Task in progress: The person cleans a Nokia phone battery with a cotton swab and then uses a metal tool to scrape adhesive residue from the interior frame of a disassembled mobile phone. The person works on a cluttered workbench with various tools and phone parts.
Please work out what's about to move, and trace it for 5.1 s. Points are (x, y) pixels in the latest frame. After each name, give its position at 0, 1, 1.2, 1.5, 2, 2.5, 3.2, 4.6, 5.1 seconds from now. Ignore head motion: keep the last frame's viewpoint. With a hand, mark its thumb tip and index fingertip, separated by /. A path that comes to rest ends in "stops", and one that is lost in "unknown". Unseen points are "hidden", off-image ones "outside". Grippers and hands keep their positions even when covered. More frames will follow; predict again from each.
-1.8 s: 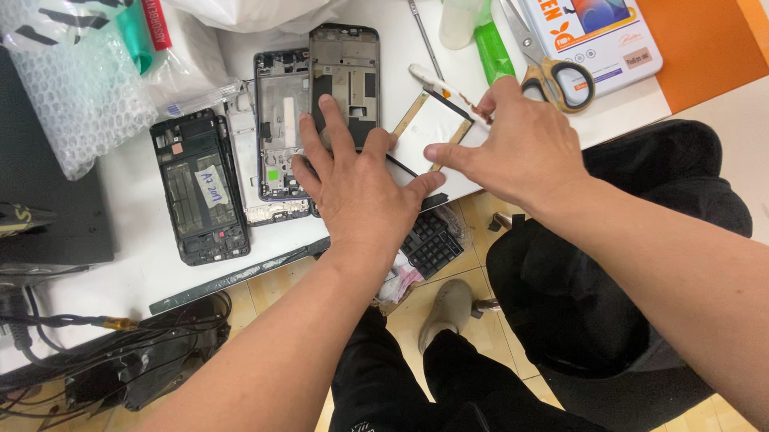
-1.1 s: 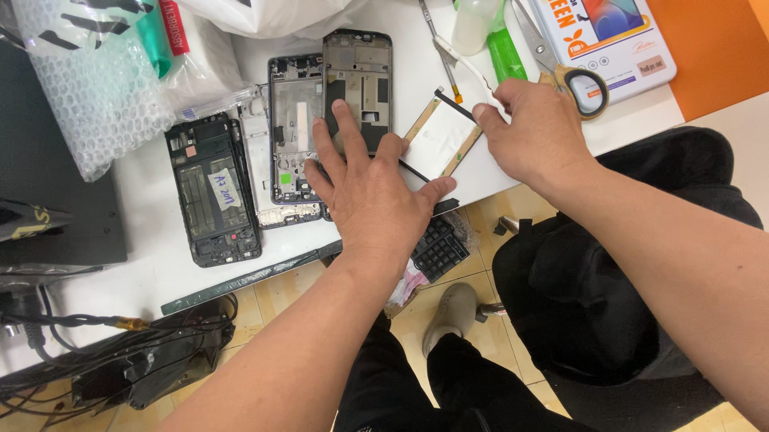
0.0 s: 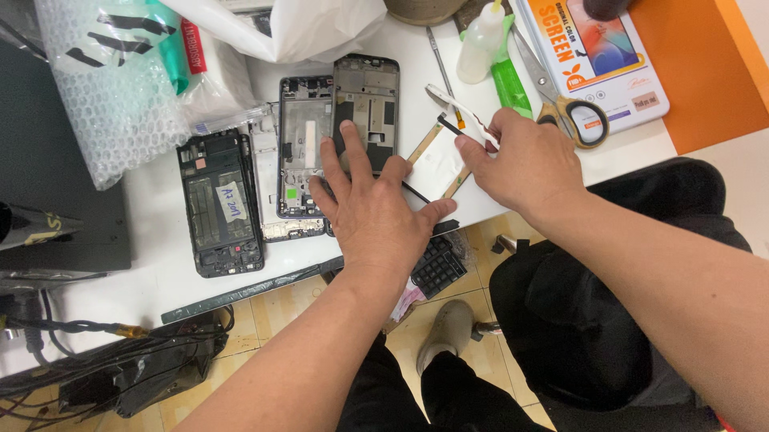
white toothbrush with yellow-taped handle: (484, 132) (475, 128) (474, 131) (479, 121) (475, 128) (468, 132) (468, 131) (458, 185) (536, 39)
left hand: (452, 211)/(407, 175) (452, 212)/(407, 174) (450, 207)/(406, 175) (452, 208)/(406, 169) (449, 209)/(404, 168) (441, 205)/(406, 170) (437, 205)/(406, 170) (446, 200)/(397, 162) (443, 199)/(395, 167)
right hand: (460, 146)/(497, 139) (445, 179)/(494, 135) (436, 195)/(491, 139) (450, 144)/(495, 129) (437, 142)/(488, 132) (429, 186)/(491, 141) (424, 186)/(486, 145) (467, 194)/(477, 198) (536, 22)/(500, 57)

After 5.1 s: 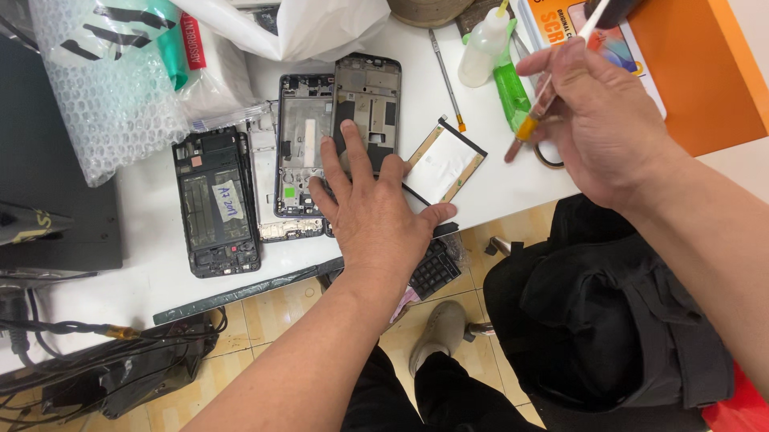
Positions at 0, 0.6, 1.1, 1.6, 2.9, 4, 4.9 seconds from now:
white toothbrush with yellow-taped handle: (562, 65) (530, 88) (518, 92) (505, 93) (586, 60) (591, 69) (591, 69)
scissors with tan and black handles: (533, 79) (533, 79) (533, 79) (533, 79) (533, 79) (553, 121) (487, 102)
right hand: (565, 48)/(525, 78) (496, 98)/(499, 105) (490, 101)/(492, 108) (470, 122)/(476, 123) (583, 88)/(608, 87) (533, 136)/(531, 122) (465, 112)/(472, 112)

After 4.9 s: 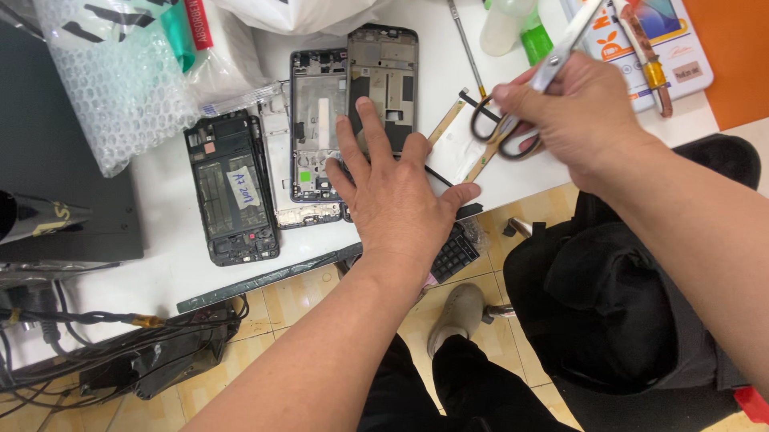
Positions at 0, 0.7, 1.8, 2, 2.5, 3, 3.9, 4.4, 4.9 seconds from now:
white toothbrush with yellow-taped handle: (637, 42) (637, 42) (637, 42) (637, 42) (637, 42) (622, 26) outside hidden hidden
Nokia phone battery: (463, 145) (463, 145) (463, 145) (463, 145) (463, 145) (477, 151) (636, 51) outside outside
scissors with tan and black handles: (541, 82) (557, 69) (532, 88) (645, 58) (653, 60) outside stops
left hand: (476, 195)/(427, 158) (473, 197)/(424, 159) (472, 190)/(427, 149) (467, 193)/(422, 148) (472, 197)/(418, 149) (494, 186)/(467, 139) outside unknown
right hand: (495, 95)/(502, 95) (491, 95)/(500, 92) (464, 106)/(483, 108) (541, 73)/(560, 76) (562, 86)/(579, 84) (593, 51)/(612, 37) outside/(726, 88) outside outside

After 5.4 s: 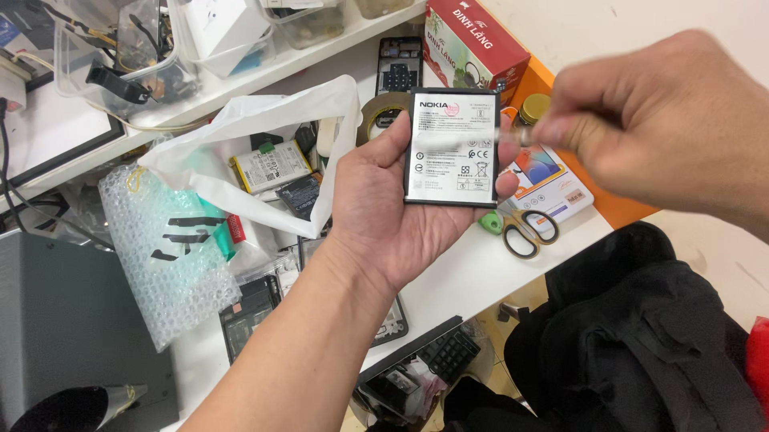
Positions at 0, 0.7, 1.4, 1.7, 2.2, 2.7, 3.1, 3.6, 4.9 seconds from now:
white toothbrush with yellow-taped handle: (524, 136) (551, 98) (509, 119) (503, 124) (486, 137) (455, 153) (398, 140) (292, 185) (342, 196)
Nokia phone battery: (452, 148) (418, 164) (388, 186) (384, 185) (385, 196) (376, 204) (336, 221) (285, 261) (313, 254)
left hand: (407, 117)/(482, 106) (352, 103)/(455, 98) (326, 121)/(416, 123) (319, 122)/(414, 121) (324, 135)/(408, 142) (307, 146)/(387, 150) (253, 172)/(338, 158) (186, 229)/(260, 205) (230, 221)/(303, 203)
right hand: (544, 131)/(557, 145) (574, 93)/(574, 120) (530, 116)/(532, 129) (528, 121)/(528, 133) (518, 146)/(521, 158) (489, 155)/(496, 167) (451, 138)/(453, 152) (377, 161)/(391, 175) (415, 176)/(421, 182)

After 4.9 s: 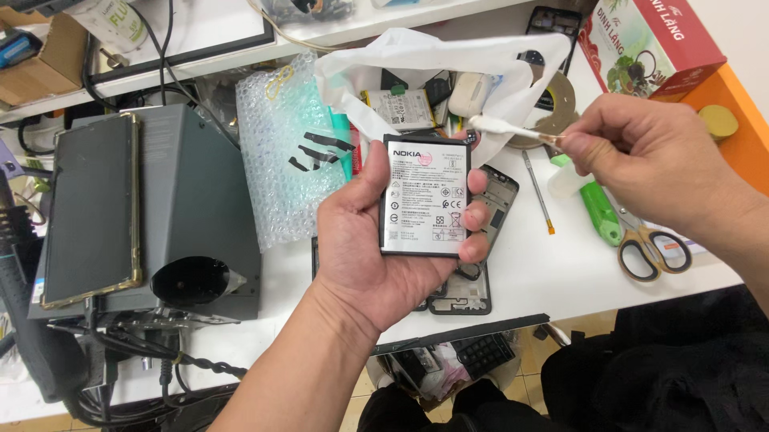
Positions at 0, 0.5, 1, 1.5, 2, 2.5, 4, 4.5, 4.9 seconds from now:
white toothbrush with yellow-taped handle: (554, 142) (557, 129) (548, 139) (583, 133) (628, 110) (634, 120) (602, 142) (625, 166) (677, 210)
Nokia phone battery: (425, 197) (419, 183) (432, 169) (466, 163) (491, 149) (520, 140) (496, 171) (528, 178) (582, 199)
left hand: (370, 134)/(461, 137) (367, 133)/(457, 130) (374, 130)/(460, 132) (391, 125)/(475, 134) (403, 111)/(492, 122) (411, 98)/(512, 110) (406, 128)/(490, 134) (436, 136)/(518, 137) (474, 162)/(552, 172)
right hand: (565, 144)/(565, 152) (569, 142)/(564, 155) (557, 163)/(556, 173) (570, 162)/(565, 176) (579, 157)/(574, 169) (587, 154)/(582, 160) (550, 179)/(553, 182) (547, 216)/(543, 206) (576, 270)/(589, 264)

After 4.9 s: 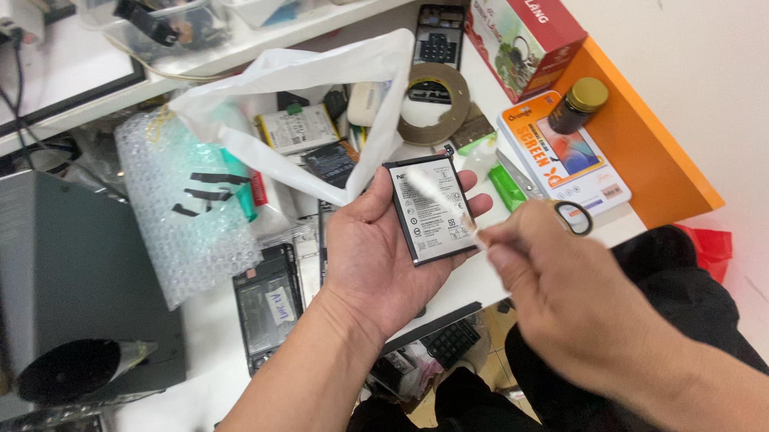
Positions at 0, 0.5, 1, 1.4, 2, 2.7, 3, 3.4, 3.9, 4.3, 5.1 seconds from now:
white toothbrush with yellow-taped handle: (471, 228) (581, 179) (531, 167) (549, 158) stops
Nokia phone battery: (434, 209) (464, 241) (477, 223) (474, 218) (487, 214) (504, 209) stops
grey phone frame with black patches: (396, 213) (396, 213) (396, 213) (396, 213) (385, 219) (399, 232) (413, 221) (486, 199) (521, 206) (461, 243) (448, 293)
thin metal scraper tool: (439, 181) (439, 181) (439, 181) (439, 181) (437, 186) (438, 239) (474, 201) (588, 107) (604, 102) (605, 136) (577, 149)
left hand: (377, 170)/(453, 163) (444, 222)/(461, 227) (487, 240)/(484, 237) (480, 243)/(483, 233) (411, 241)/(371, 226) (388, 236)/(368, 242) (389, 221)/(378, 215) (452, 204)/(446, 191) (469, 212)/(478, 167) (423, 236)/(436, 206) (434, 275)/(447, 250)
right hand: (497, 253)/(508, 244) (563, 190)/(571, 184) (532, 176)/(529, 164) (493, 207)/(478, 207) (452, 216)/(475, 214) (465, 276)/(480, 276) (477, 261)/(495, 262) (534, 181)/(530, 182) (555, 168)/(542, 159) (557, 191)/(552, 195) (565, 179)/(558, 180)

